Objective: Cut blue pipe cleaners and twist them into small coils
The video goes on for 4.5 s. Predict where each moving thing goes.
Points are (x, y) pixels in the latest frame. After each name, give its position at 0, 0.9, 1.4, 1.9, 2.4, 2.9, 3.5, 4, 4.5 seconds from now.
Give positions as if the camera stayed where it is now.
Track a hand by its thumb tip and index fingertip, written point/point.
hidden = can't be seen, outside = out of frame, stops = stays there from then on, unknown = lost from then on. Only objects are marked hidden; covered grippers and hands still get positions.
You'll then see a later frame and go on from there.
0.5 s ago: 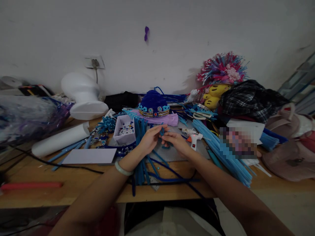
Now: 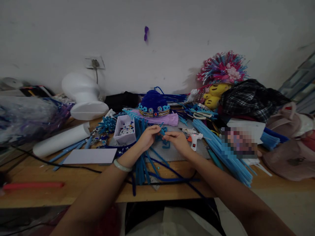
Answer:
coiled light blue pipe cleaners: (164, 131) (168, 123) (169, 126) (163, 123) (161, 128) (166, 129) stops
left hand: (162, 130)/(160, 133) (158, 127)/(159, 129) (164, 136)/(166, 135) (153, 122)/(155, 119) (156, 124)/(154, 123) (164, 132)/(164, 129) (165, 131)/(165, 134) (166, 132)/(164, 130) (166, 131)/(165, 130)
right hand: (163, 137)/(162, 138) (172, 126)/(170, 128) (174, 126)/(173, 128) (172, 130)/(172, 131) (168, 130)/(170, 132) (166, 132)/(167, 133) (167, 131)/(166, 132) (166, 133)/(166, 135) (168, 132)/(164, 133)

